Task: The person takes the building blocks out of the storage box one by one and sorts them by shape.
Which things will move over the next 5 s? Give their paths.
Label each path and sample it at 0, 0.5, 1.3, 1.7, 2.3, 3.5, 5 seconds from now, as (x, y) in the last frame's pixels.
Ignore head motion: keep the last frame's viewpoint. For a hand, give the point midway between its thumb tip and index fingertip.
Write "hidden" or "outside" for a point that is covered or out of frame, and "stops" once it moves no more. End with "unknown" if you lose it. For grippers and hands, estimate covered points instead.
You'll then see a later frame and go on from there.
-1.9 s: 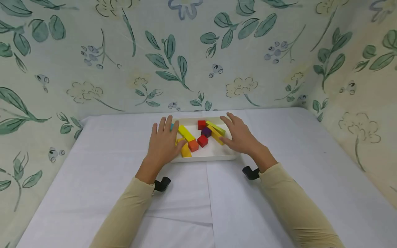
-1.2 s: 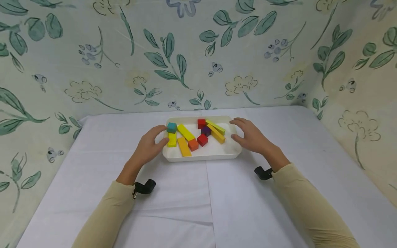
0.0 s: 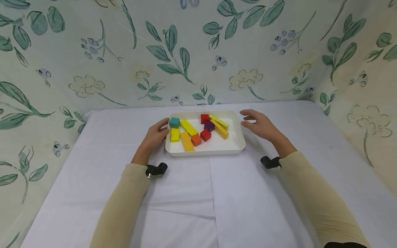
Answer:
pale yellow-green rectangular block: (219, 121) (219, 121) (218, 122) (219, 124) (218, 123) (224, 117) (253, 123)
right hand: (245, 118) (238, 115) (224, 121) (221, 126) (221, 125) (226, 117) (256, 121)

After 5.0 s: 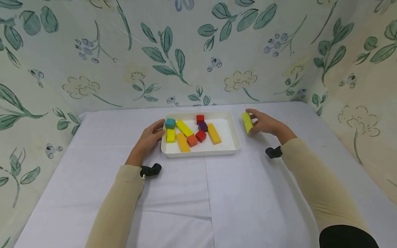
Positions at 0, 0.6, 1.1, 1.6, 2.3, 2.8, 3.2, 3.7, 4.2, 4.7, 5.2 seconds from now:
orange rectangular block: (214, 134) (214, 134) (214, 134) (214, 134) (214, 134) (214, 134) (214, 134) (214, 134) (215, 134) (217, 131) (224, 116)
right hand: (251, 121) (248, 123) (251, 124) (250, 125) (247, 119) (223, 116) (215, 121) (214, 129) (212, 131) (216, 128) (225, 114)

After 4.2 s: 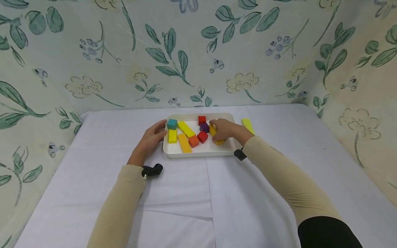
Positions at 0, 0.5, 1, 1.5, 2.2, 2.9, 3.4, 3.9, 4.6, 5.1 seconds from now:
orange rectangular block: (216, 134) (219, 131) (227, 117) (250, 113) (261, 124) (259, 126) stops
right hand: (214, 132) (217, 129) (227, 115) (249, 110) (262, 121) (258, 123) (257, 124) (258, 123) (258, 117) (236, 107)

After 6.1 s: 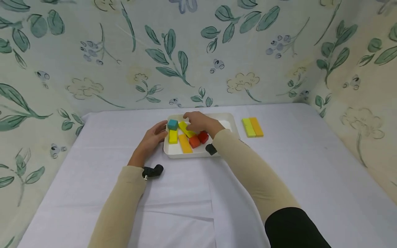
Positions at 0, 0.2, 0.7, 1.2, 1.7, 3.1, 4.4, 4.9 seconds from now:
yellow rectangular block: (186, 130) (186, 129) (185, 130) (187, 129) (186, 130) (246, 116) (265, 124) (265, 126)
right hand: (187, 125) (187, 126) (184, 129) (185, 128) (186, 125) (249, 109) (268, 118) (268, 120)

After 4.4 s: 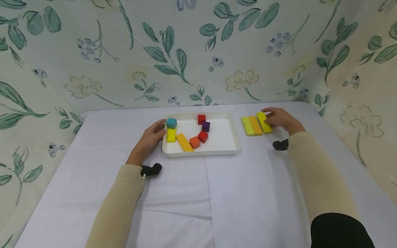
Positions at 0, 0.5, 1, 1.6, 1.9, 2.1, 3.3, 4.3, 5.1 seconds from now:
right hand: (267, 116) (267, 118) (267, 118) (266, 111) (254, 98) (231, 99) (184, 141) (184, 136) (184, 138)

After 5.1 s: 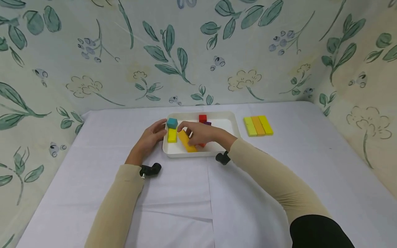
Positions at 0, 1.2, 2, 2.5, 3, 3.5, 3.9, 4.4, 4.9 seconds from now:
orange rectangular block: (187, 141) (261, 104) (278, 117) (277, 122) (275, 123) stops
right hand: (185, 139) (264, 96) (281, 111) (281, 116) (279, 117) (277, 118) (278, 120) (270, 109) (221, 104)

